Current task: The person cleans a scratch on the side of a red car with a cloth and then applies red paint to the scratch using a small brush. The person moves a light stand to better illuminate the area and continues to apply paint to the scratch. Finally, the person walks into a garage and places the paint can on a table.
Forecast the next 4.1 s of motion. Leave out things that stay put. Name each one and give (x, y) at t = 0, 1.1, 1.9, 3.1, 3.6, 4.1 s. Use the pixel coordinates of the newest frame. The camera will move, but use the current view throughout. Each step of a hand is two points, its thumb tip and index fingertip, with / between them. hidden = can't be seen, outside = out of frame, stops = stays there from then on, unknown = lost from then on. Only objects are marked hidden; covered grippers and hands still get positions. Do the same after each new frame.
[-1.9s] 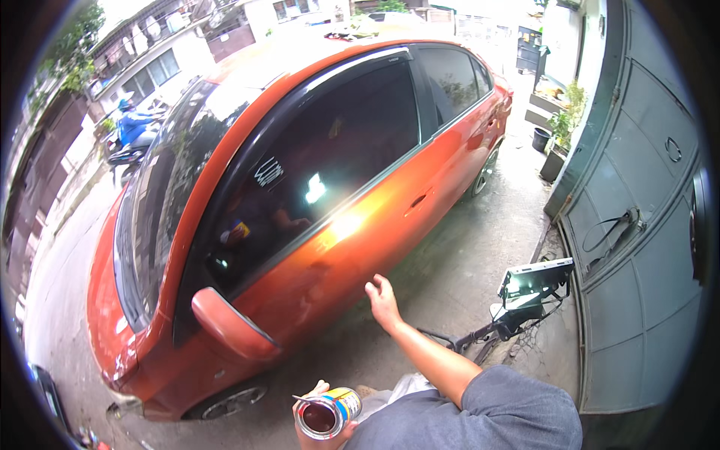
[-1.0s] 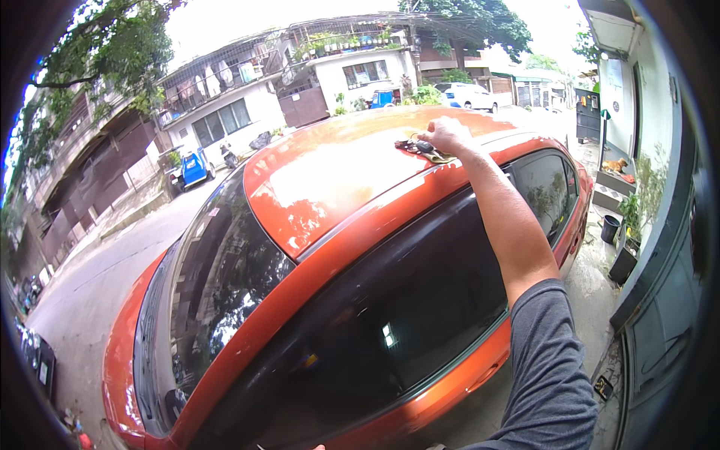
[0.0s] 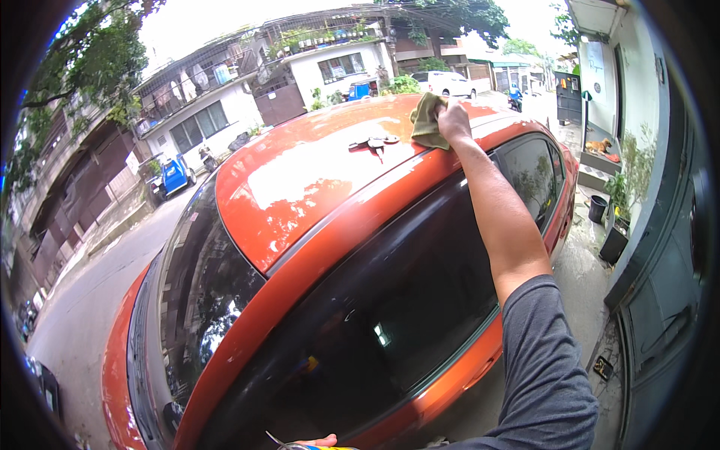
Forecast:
small yellow and blue paint can: (315, 448) (413, 442) (429, 438) (434, 430) (417, 447) outside
flat metal stirring stick: (273, 439) (370, 411) (391, 406) hidden hidden outside
light green cloth: (429, 120) (518, 320) (517, 326) (490, 351) (442, 408) (467, 368)
left hand: outside/(316, 440) outside/(395, 422) outside/(411, 418) outside/(411, 413) outside/(397, 430) outside
right hand: (440, 105)/(447, 103) (500, 312)/(514, 303) (502, 326)/(516, 320) (493, 349)/(484, 345) (442, 406)/(442, 401) (452, 373)/(461, 362)

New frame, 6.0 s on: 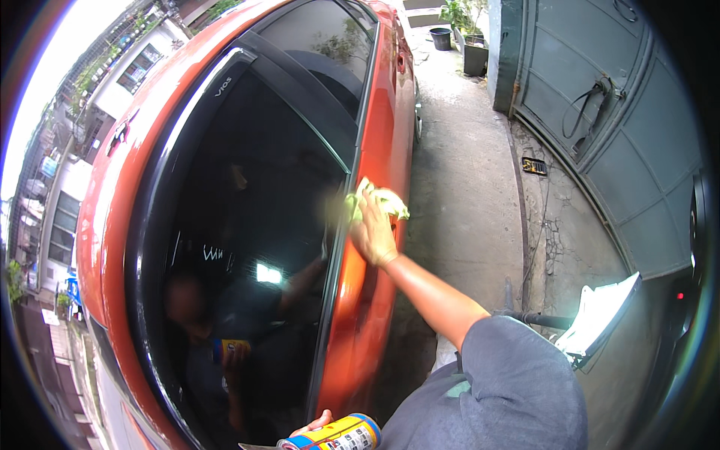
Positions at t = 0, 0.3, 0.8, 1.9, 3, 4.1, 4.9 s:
small yellow and blue paint can: (334, 435) (328, 425) (334, 429) outside outside outside outside
flat metal stirring stick: (258, 447) (255, 436) (259, 443) outside outside outside outside
light green cloth: (377, 202) (367, 177) (392, 167) (394, 392) (91, 346) stops
left hand: outside/(308, 422) outside/(305, 412) outside/(310, 414) outside outside outside/(523, 447) outside/(513, 446)
right hand: (354, 223)/(358, 199) (356, 192)/(362, 171) (384, 177)/(389, 163) (400, 374)/(385, 363) (473, 405)/(473, 391) outside outside

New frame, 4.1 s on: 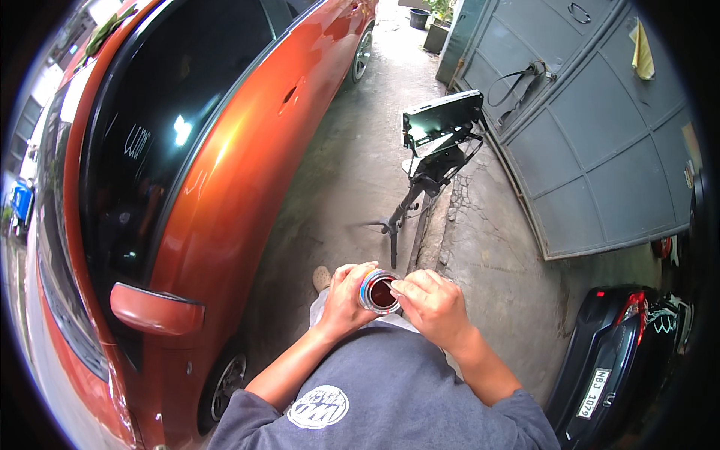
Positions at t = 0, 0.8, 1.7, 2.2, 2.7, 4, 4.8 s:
small yellow and blue paint can: (380, 291) (370, 278) (373, 285) (396, 290) (432, 287) (500, 307) (588, 302)
flat metal stirring stick: (390, 286) (381, 272) (425, 271) (449, 284) (486, 299) (538, 326) (607, 303)
left hand: (386, 306)/(375, 268) (375, 294)/(359, 255) (379, 306)/(370, 272) (398, 314)/(396, 275) (422, 309)/(437, 273) (488, 319)/(510, 295) (582, 310)/(592, 297)
right hand: (394, 301)/(394, 292) (385, 275)/(385, 270) (464, 259)/(461, 263) (488, 277)/(485, 281) (522, 307)/(517, 307) (557, 338)/(553, 337) (607, 305)/(608, 304)

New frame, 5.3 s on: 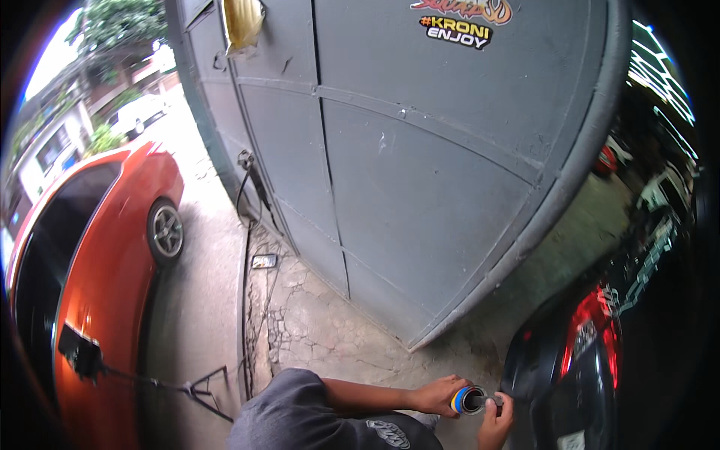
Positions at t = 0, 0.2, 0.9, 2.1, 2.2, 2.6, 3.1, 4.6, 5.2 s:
small yellow and blue paint can: (467, 399) (505, 366) (523, 302) (372, 378) (339, 383) (263, 377) (186, 310) (98, 293) (89, 284)
flat metal stirring stick: (484, 400) (525, 359) (541, 288) (372, 378) (334, 384) (245, 368) (169, 296) (83, 283) (77, 271)
left hand: (454, 415)/(471, 388) (497, 382)/(506, 355) (523, 319)/(522, 292) (388, 386)/(361, 371) (359, 391)/(329, 377) (281, 383)/(251, 371) (198, 312)/(177, 306) (103, 288)/(94, 297) (94, 279)/(86, 289)
right hand: (489, 399)/(495, 393) (532, 357)/(532, 351) (542, 281)/(538, 279) (381, 378)/(375, 375) (342, 383)/(336, 379) (250, 367)/(246, 364) (172, 295)/(170, 292) (84, 280)/(82, 282) (78, 268)/(76, 268)

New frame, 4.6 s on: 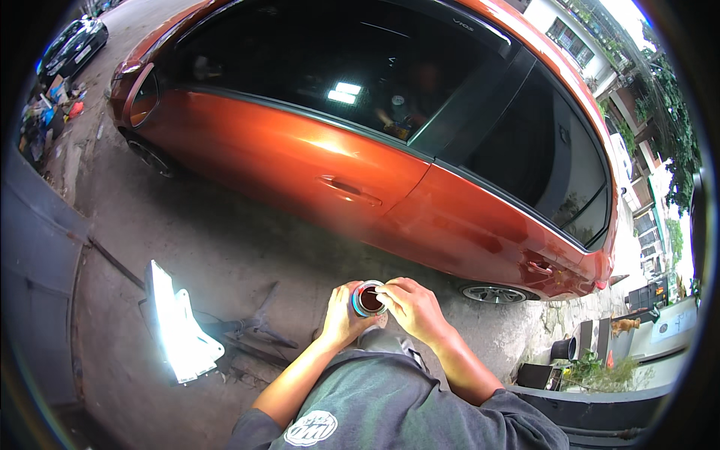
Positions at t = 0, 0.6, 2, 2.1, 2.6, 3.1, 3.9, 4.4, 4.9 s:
small yellow and blue paint can: (369, 298) (404, 247) (408, 210) (409, 210) (406, 212) (406, 207) (410, 205) (409, 209) (429, 232)
flat metal stirring stick: (378, 295) (425, 238) (428, 179) (428, 178) (425, 178) (428, 172) (428, 169) (430, 176) (455, 194)
left hand: (375, 318)/(362, 285) (412, 265)/(395, 237) (417, 224)/(393, 206) (417, 225)/(393, 206) (416, 225)/(393, 207) (416, 221)/(393, 207) (416, 219)/(394, 205) (418, 223)/(396, 207) (440, 246)/(418, 220)
right hand: (384, 299)/(382, 291) (433, 241)/(433, 234) (442, 159)/(442, 165) (442, 157)/(442, 163) (438, 155)/(438, 162) (441, 146)/(439, 150) (441, 144)/(440, 148) (444, 150)/(442, 155) (471, 158)/(470, 163)

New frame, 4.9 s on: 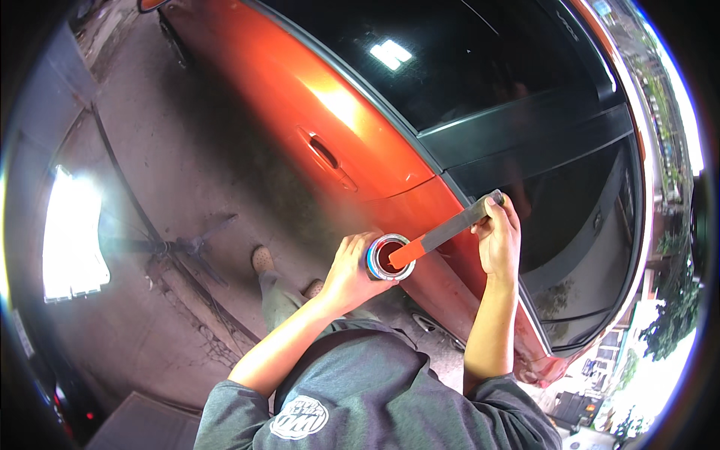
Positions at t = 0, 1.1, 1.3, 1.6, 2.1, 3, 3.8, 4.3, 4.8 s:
small yellow and blue paint can: (389, 258) (402, 274) (402, 277) (398, 282) (358, 297) (296, 325) (238, 358) (234, 366) (241, 370)
flat metal stirring stick: (446, 231) (469, 246) (469, 250) (459, 261) (384, 297) (298, 338) (226, 381) (223, 389) (237, 389)
left hand: (393, 280)/(384, 236) (404, 300)/(404, 255) (405, 303)/(406, 258) (399, 306)/(399, 262) (363, 311)/(356, 272) (311, 338)/(286, 304) (253, 368)/(220, 347) (251, 376)/(220, 357) (256, 380)/(227, 358)
right hand: (491, 198)/(486, 204) (511, 219)/(505, 227) (511, 224)/(505, 232) (480, 247)/(476, 253) (387, 315)/(387, 304) (312, 351)/(306, 341) (236, 389)/(227, 384) (233, 396)/(221, 391) (239, 393)/(230, 388)

